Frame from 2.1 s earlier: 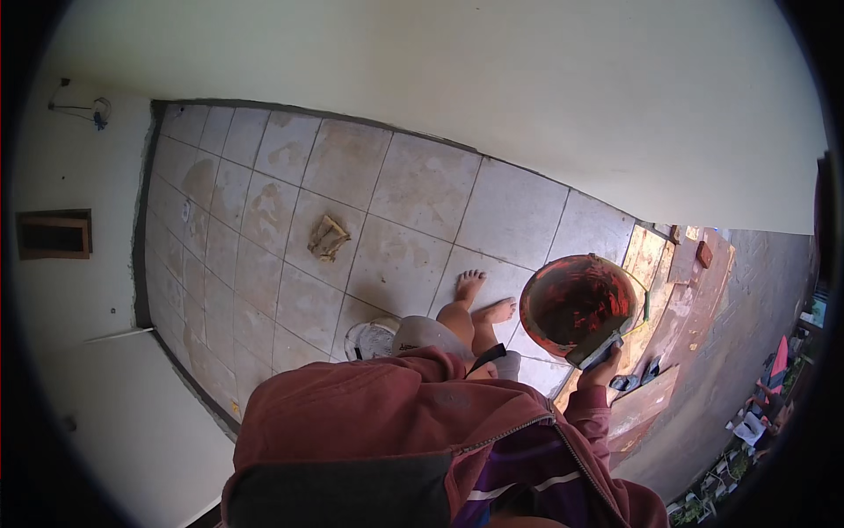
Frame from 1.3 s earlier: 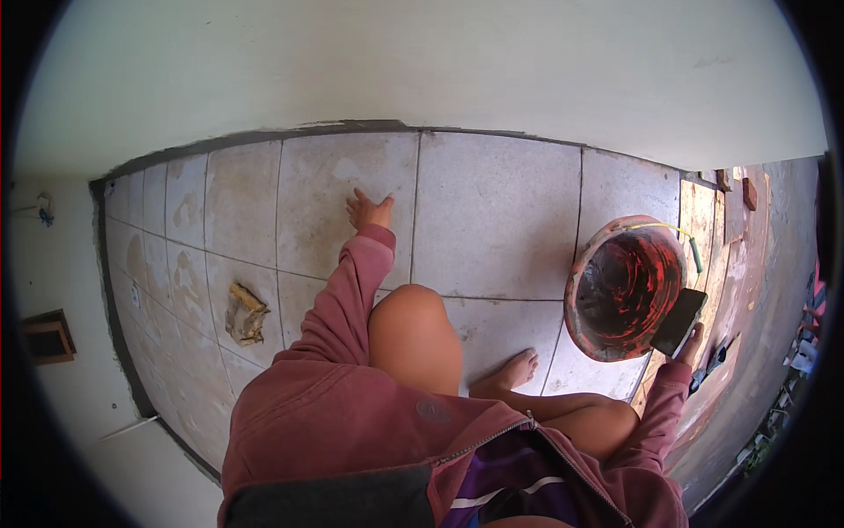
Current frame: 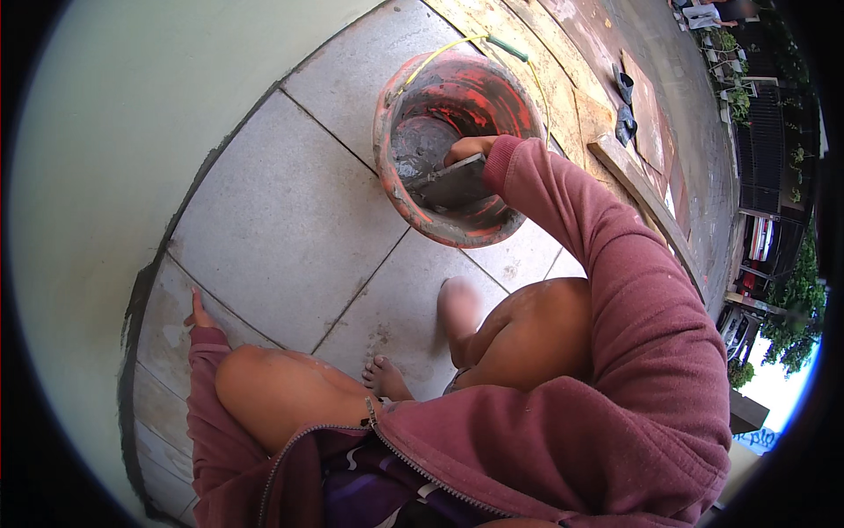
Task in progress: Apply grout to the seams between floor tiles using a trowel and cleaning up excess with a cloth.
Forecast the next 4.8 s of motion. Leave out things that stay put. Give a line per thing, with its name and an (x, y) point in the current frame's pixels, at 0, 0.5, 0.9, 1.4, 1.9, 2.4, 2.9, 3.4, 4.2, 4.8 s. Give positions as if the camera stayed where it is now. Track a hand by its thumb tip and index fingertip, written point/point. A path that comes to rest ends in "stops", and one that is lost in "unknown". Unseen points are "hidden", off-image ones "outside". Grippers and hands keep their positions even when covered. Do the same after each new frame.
gray grout float trowel: (451, 182) (374, 172) (226, 209) (278, 191) (232, 186) (230, 185) (215, 223) (226, 199) (219, 231) (227, 229)
right hand: (378, 359)/(376, 365) (360, 138)/(342, 140) (238, 209)/(219, 187) (279, 197)/(270, 175) (241, 191)/(226, 171) (240, 185)/(219, 171) (208, 222)/(209, 196) (222, 190)/(222, 165) (213, 227)/(213, 200) (207, 230)/(210, 219)

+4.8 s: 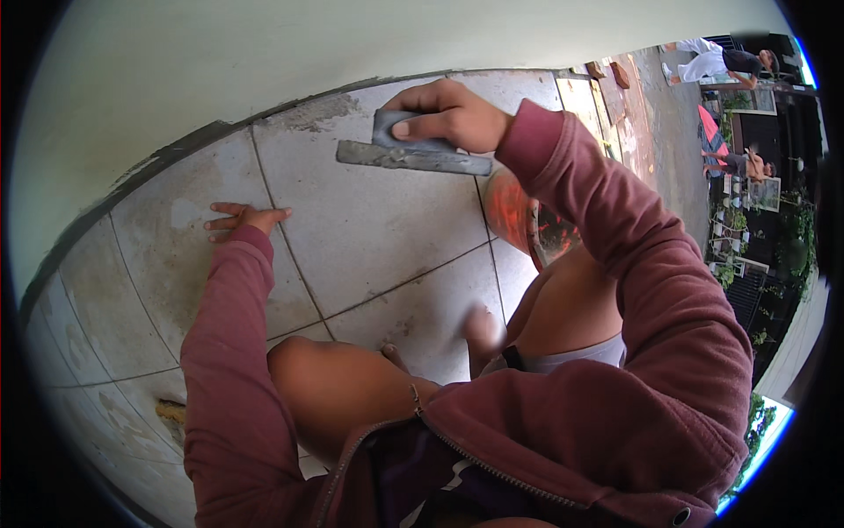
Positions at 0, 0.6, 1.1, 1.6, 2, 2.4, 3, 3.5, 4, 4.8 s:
gray grout float trowel: (411, 148) (530, 233) (585, 229) (387, 105) (408, 127) (326, 137) (395, 128) (313, 135) (478, 141) (544, 244)
left hand: (287, 206)/(216, 212) (251, 215)/(187, 210) (263, 216)/(197, 212) (296, 211)/(217, 209) unknown
right hand: (401, 134)/(386, 127) (533, 221)/(532, 220) (585, 217)/(573, 210) (403, 117)/(395, 89) (407, 129)/(399, 109) (325, 127)/(337, 104) (391, 120)/(401, 105) (313, 124)/(332, 101) (468, 128)/(444, 118) (531, 233)/(530, 231)

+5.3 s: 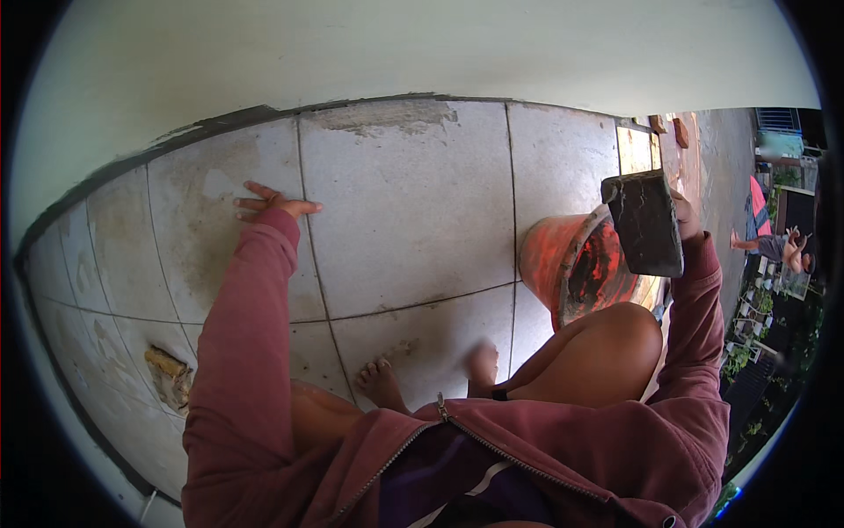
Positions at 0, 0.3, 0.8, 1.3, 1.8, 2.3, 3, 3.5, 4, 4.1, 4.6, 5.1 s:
gray grout float trowel: (644, 223) (363, 151) (358, 160) (281, 168) (346, 155) (293, 156) (312, 160) (305, 143) (336, 150) (378, 146) (293, 157) (327, 163)
left hand: (316, 203)/(242, 185) (327, 204)/(247, 187) (323, 210)/(244, 193) (321, 199)/(249, 192) (320, 207)/(241, 189) (320, 209)/(242, 187) (321, 213)/(244, 192) (325, 209)/(251, 190) (315, 218)/(243, 193) stops
right hand: (659, 199)/(627, 189) (372, 159)/(366, 121) (353, 151)/(362, 124) (274, 161)/(289, 140) (349, 139)/(362, 117) (292, 140)/(309, 124) (314, 146)/(331, 125) (303, 137)/(322, 121) (336, 141)/(360, 123) (372, 136)/(396, 124) (296, 163)/(304, 133) (324, 156)/(336, 131)

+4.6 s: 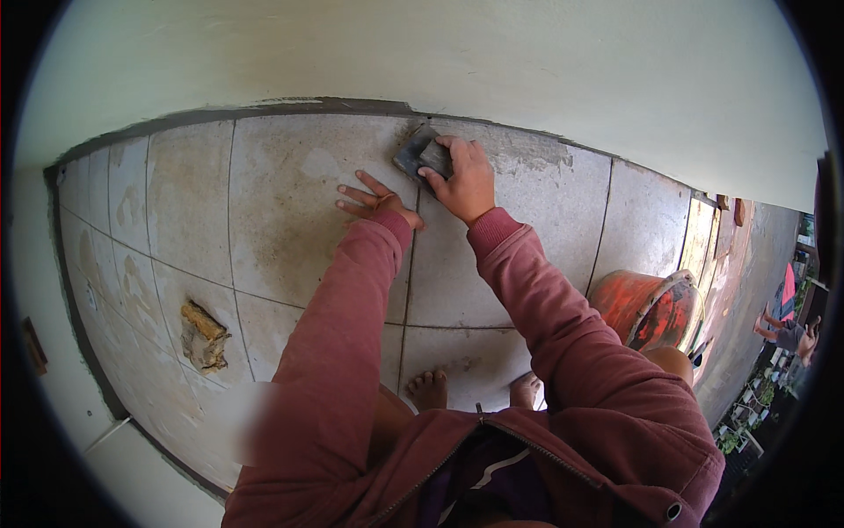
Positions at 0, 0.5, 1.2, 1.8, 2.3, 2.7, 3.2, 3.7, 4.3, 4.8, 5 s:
gray grout float trowel: (425, 158) (454, 173) (413, 147) (540, 159) (506, 160) (366, 156) (377, 169) (599, 196) (712, 284) (614, 327) (607, 331)
left hand: (423, 227)/(359, 172) (425, 222)/(354, 175) (427, 220)/(358, 171) (424, 219)/(355, 170) (422, 220)/(354, 173) (398, 202)/(360, 171) (409, 194)/(359, 163) (422, 219)/(352, 173) (399, 215)/(341, 168) (365, 195)/(316, 153) (368, 195)/(317, 152)
right hand: (427, 165)/(442, 138) (453, 166)/(470, 144) (404, 147)/(422, 130) (548, 166)/(550, 143) (511, 148)/(528, 139) (391, 142)/(404, 124) (392, 153)/(406, 137) (603, 189)/(605, 173) (720, 266)/(710, 252) (622, 316)/(616, 313) (614, 320)/(610, 316)

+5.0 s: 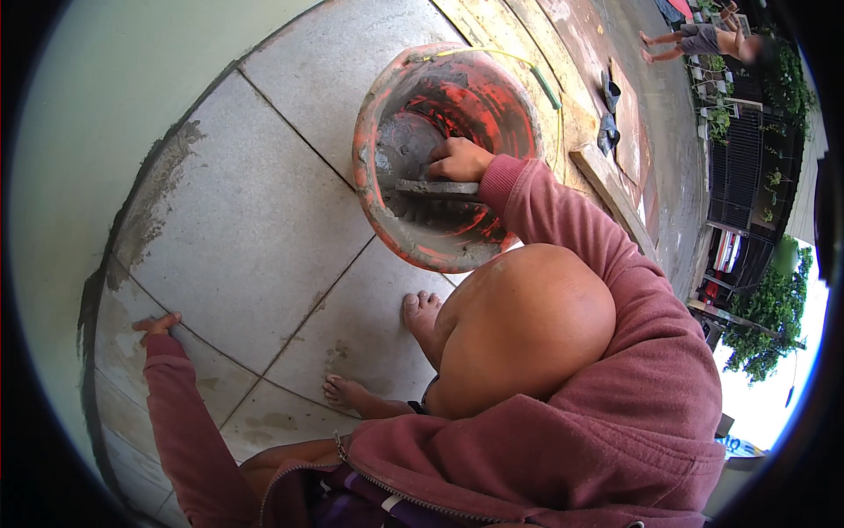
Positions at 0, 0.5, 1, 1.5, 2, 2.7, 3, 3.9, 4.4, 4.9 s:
gray grout float trowel: (438, 186) (448, 188) (253, 136) (207, 141) (227, 119) (213, 132) (240, 113) (205, 147) (444, 179) (484, 158)
left hand: (171, 318)/(131, 331) (174, 318)/(131, 333) (190, 310)/(139, 331) (194, 298)/(140, 324) unknown
right hand: (428, 172)/(428, 168) (441, 180)/(439, 182) (242, 113)/(255, 101) (209, 140)/(208, 107) (223, 114)/(227, 87) (213, 130)/(214, 105) (233, 109)/(233, 83) (188, 130)/(183, 137) (436, 166)/(430, 157) (465, 153)/(452, 156)

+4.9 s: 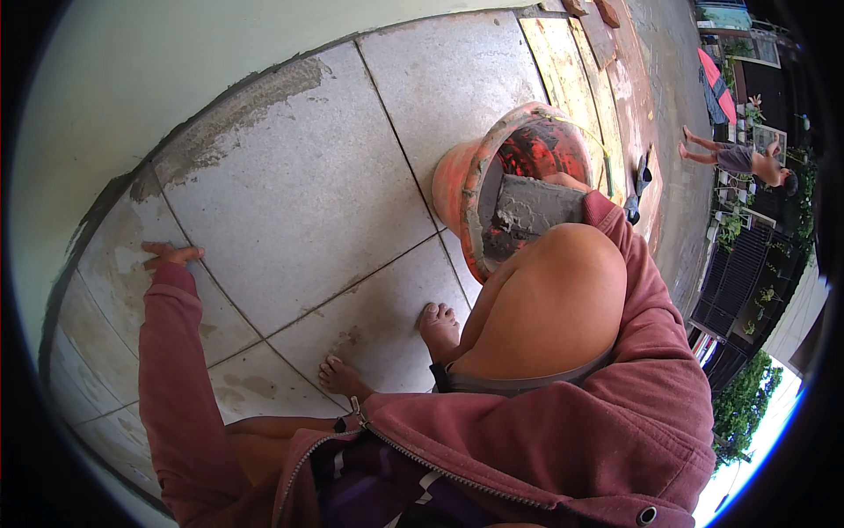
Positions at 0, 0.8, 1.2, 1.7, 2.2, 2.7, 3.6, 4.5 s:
gray grout float trowel: (539, 206) (341, 80) (377, 72) (296, 122) (360, 87) (352, 85) (363, 70) (324, 89)
left hand: (198, 249)/(142, 249) (219, 242)/(151, 241) stops
right hand: (526, 196)/(513, 194) (338, 81)/(353, 58) (374, 68)/(382, 46) (306, 102)/(307, 74) (363, 81)/(366, 54) (356, 79)/(363, 52) (367, 69)/(381, 40) (320, 85)/(327, 56)

